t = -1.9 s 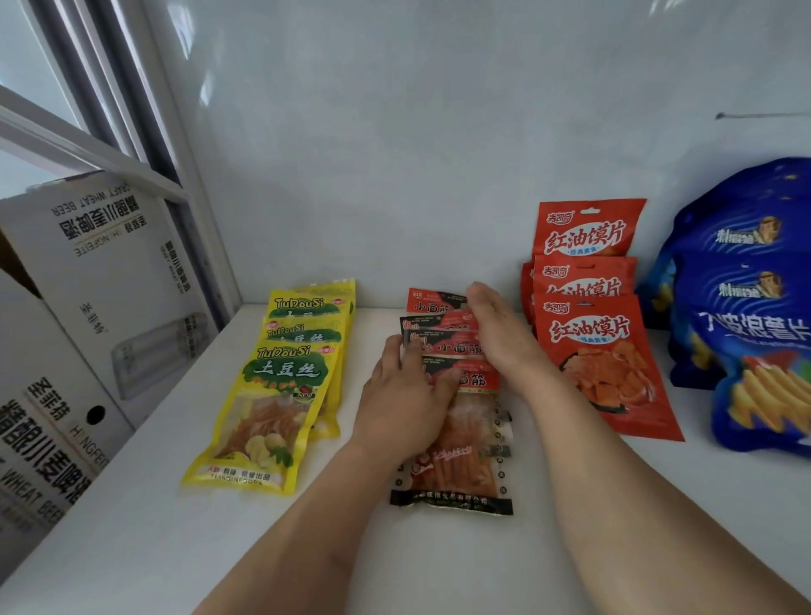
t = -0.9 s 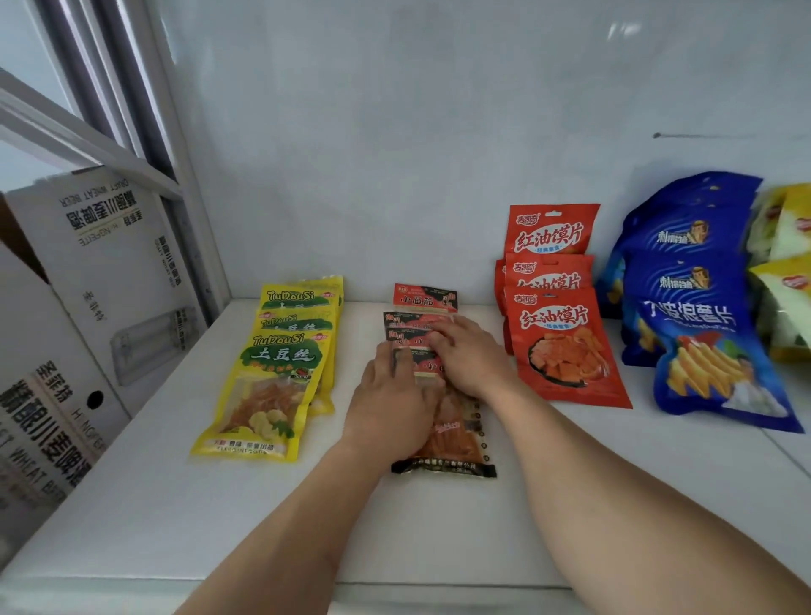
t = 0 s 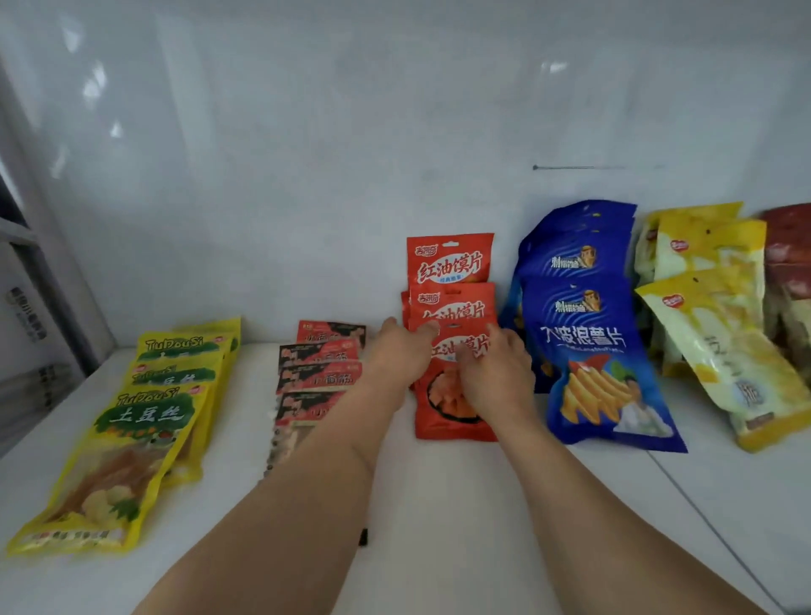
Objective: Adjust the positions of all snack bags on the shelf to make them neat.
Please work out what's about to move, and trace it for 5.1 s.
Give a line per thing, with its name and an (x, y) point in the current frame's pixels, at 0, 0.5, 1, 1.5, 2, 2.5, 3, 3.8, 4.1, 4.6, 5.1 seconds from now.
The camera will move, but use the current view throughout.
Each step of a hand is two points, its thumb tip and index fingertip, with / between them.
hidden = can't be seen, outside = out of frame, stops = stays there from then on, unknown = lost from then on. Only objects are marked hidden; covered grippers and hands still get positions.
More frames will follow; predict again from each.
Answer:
stack of red bread-slice snack bags: (451, 345) (455, 345) (460, 366) (461, 371) (463, 380) (464, 396) (467, 392) (480, 414) (474, 413) (473, 404) (469, 412)
left hand: (433, 317)/(401, 323) (435, 302)/(417, 315) (431, 311)/(434, 337) (417, 314)/(433, 331) (407, 309)/(429, 345) (426, 328)/(422, 336) (421, 321)/(425, 334) (418, 328)/(426, 334) (429, 314)/(432, 326) (435, 323)/(439, 333) (429, 314)/(426, 326)
right hand: (457, 343)/(481, 326) (462, 349)/(492, 334) (471, 351)/(497, 339) (471, 351)/(499, 340) (474, 354)/(503, 339) (482, 356)/(506, 358) (508, 356)/(517, 360) (513, 375)/(522, 371) (505, 376)/(513, 375) (518, 368)/(521, 368) (467, 359)/(510, 334)

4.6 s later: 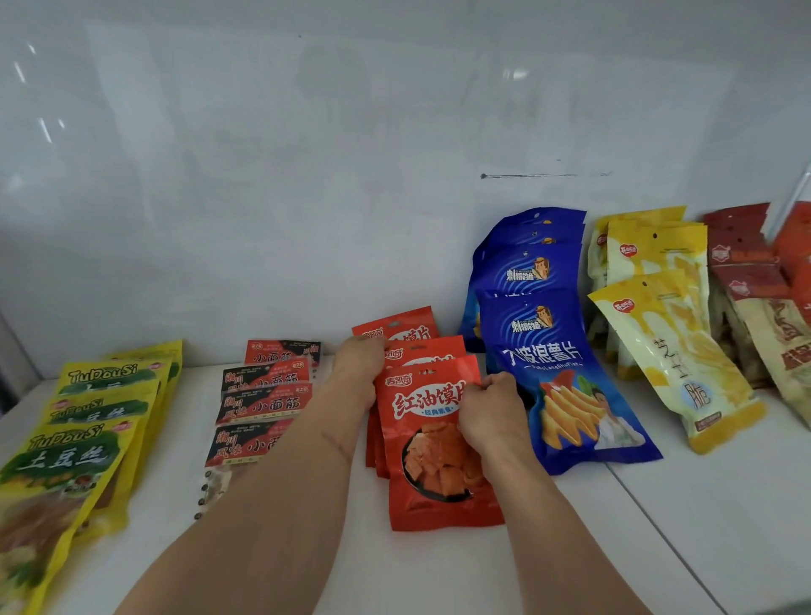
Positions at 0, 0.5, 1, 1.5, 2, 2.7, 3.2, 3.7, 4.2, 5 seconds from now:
stack of red bread-slice snack bags: (431, 421) (428, 430) (422, 432) (411, 441) (396, 416) stops
stack of blue potato chip bags: (547, 349) (547, 349) (547, 349) (547, 349) (542, 346) (531, 347) (535, 348) (537, 360) (537, 375) (546, 396)
left hand: (390, 338)/(394, 348) (382, 329)/(381, 340) (372, 320)/(360, 344) (394, 370)/(355, 366) (493, 314)/(443, 313) (503, 279)/(481, 303) (499, 285)/(499, 315) (499, 296)/(509, 326) (494, 299)/(494, 343) (519, 316)/(487, 337)
right hand: (474, 381)/(478, 381) (420, 376)/(466, 347) (426, 368)/(454, 351) (427, 385)/(450, 363) (564, 361)/(588, 344) (560, 364)/(588, 354) (559, 362)/(590, 349) (560, 361)/(592, 353) (561, 366)/(591, 360) (562, 338)/(566, 352)

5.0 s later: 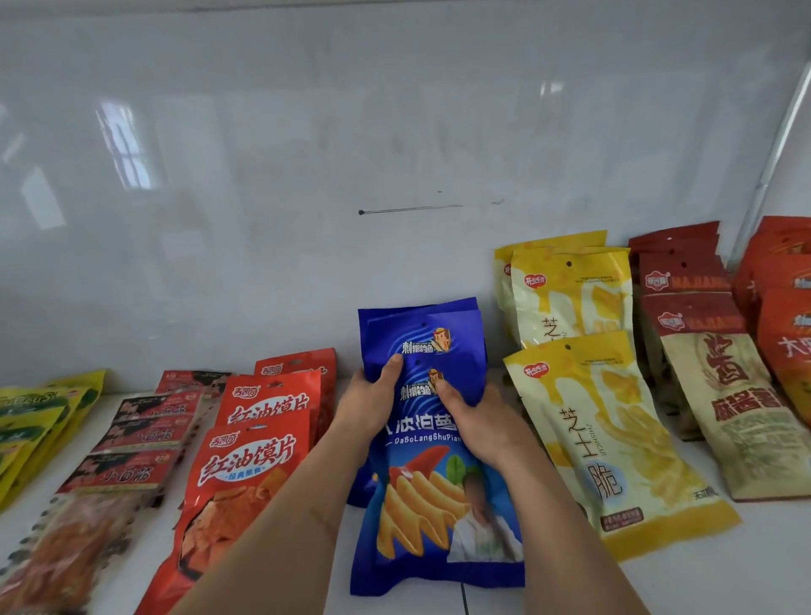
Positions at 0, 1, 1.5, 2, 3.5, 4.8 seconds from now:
stack of blue potato chip bags: (428, 437) (422, 447) (416, 449) (414, 453) (389, 437) (389, 437)
stack of yellow cheese crisp bags: (596, 399) (596, 399) (596, 399) (596, 399) (614, 400) (598, 406)
left hand: (398, 352)/(383, 372) (436, 341)/(413, 311) (432, 364)/(404, 347) (449, 342)/(430, 316) (514, 348)/(507, 311) (514, 317)/(526, 348)
right hand: (437, 377)/(464, 390) (423, 401)/(469, 377) (423, 426)/(468, 393) (404, 435)/(448, 399) (626, 398)/(649, 387) (614, 378)/(644, 390)

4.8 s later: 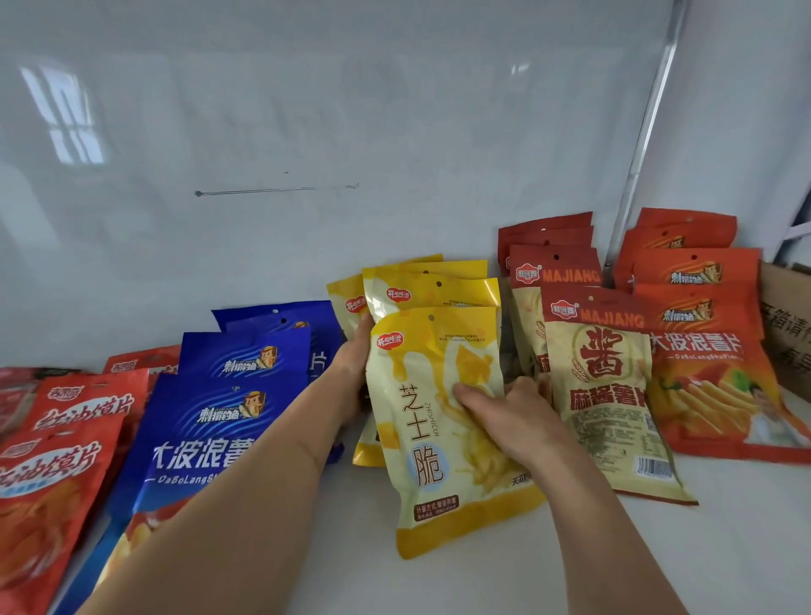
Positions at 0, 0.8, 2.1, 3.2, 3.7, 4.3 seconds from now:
stack of yellow cheese crisp bags: (437, 406) (437, 419) (430, 439) (401, 416) stops
stack of maroon-and-beige MAJIANG bags: (589, 361) (589, 361) (589, 361) (579, 359) (577, 357) (577, 373)
left hand: (377, 310)/(397, 342) (409, 333)/(350, 333) (444, 337)/(387, 318) (563, 281)/(498, 302) (546, 284)/(558, 317) (537, 288)/(552, 327)
right hand: (456, 377)/(502, 387) (464, 397)/(481, 406) (438, 441)/(488, 397) (601, 366)/(631, 358) (590, 357)/(635, 327) (588, 369)/(626, 331)

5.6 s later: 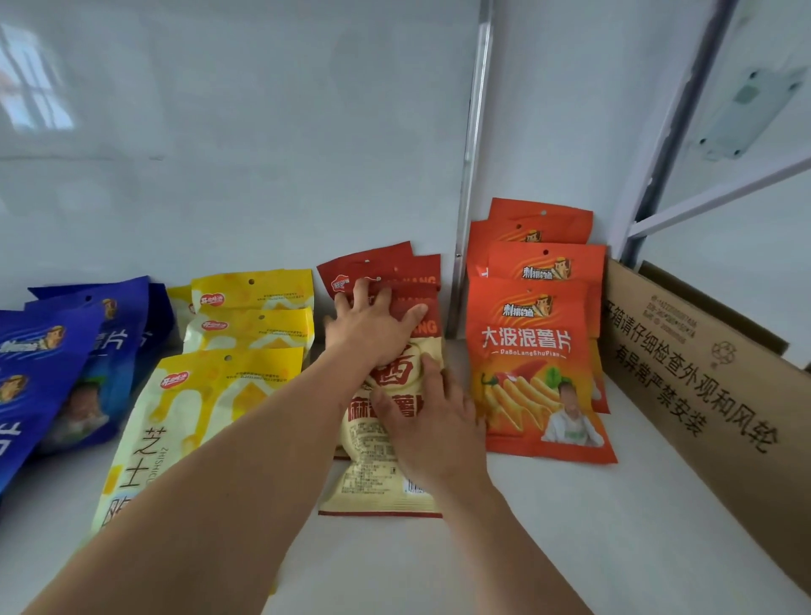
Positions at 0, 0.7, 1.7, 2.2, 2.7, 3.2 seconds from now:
stack of maroon-and-beige MAJIANG bags: (387, 380) (384, 357) stops
stack of orange potato chip bags: (535, 332) (528, 336) (518, 337) (529, 356) (525, 371) (521, 379)
left hand: (422, 303)/(387, 284) (507, 274)/(457, 251) (503, 281)/(485, 314) (501, 289)/(507, 327) (547, 294)/(532, 261) (542, 315)/(511, 294)
right hand: (378, 383)/(427, 346) (546, 331)/(583, 318) (536, 300)/(552, 311) (553, 300)/(554, 318) (549, 329)/(565, 337) (543, 362)/(597, 323)

